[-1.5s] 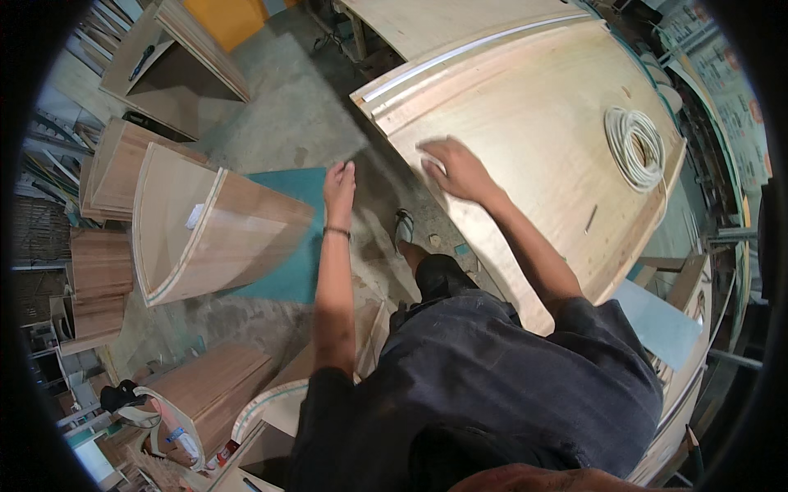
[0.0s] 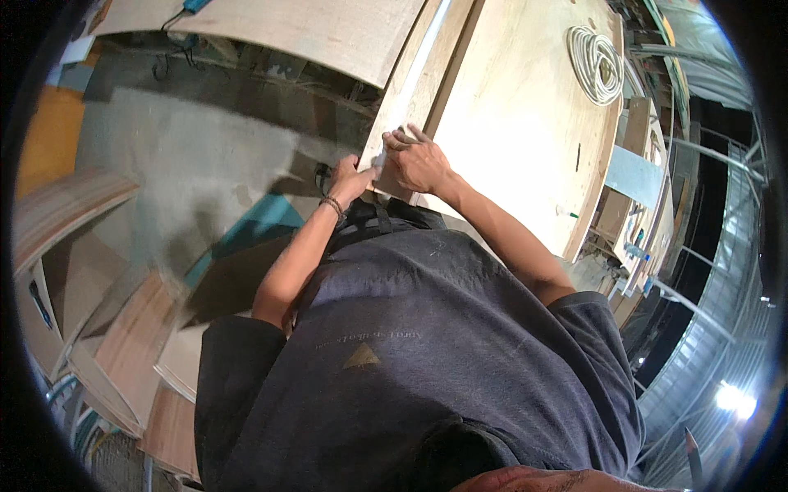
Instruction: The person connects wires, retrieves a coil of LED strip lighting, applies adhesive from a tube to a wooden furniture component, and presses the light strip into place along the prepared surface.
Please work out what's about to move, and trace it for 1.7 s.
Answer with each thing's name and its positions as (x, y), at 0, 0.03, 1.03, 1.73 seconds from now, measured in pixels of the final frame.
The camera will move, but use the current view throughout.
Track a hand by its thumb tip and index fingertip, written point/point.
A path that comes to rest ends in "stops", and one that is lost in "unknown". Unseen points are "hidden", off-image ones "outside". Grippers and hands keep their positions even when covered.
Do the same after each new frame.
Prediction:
long white light strip: (419, 64) (422, 61) (436, 31) (448, 15)
left hand: (378, 170)/(365, 169) (378, 170)/(364, 169) (391, 122)/(375, 107) (419, 79)/(415, 50)
right hand: (397, 167)/(389, 144) (397, 165)/(389, 139) (416, 84)/(414, 69) (430, 39)/(433, 24)

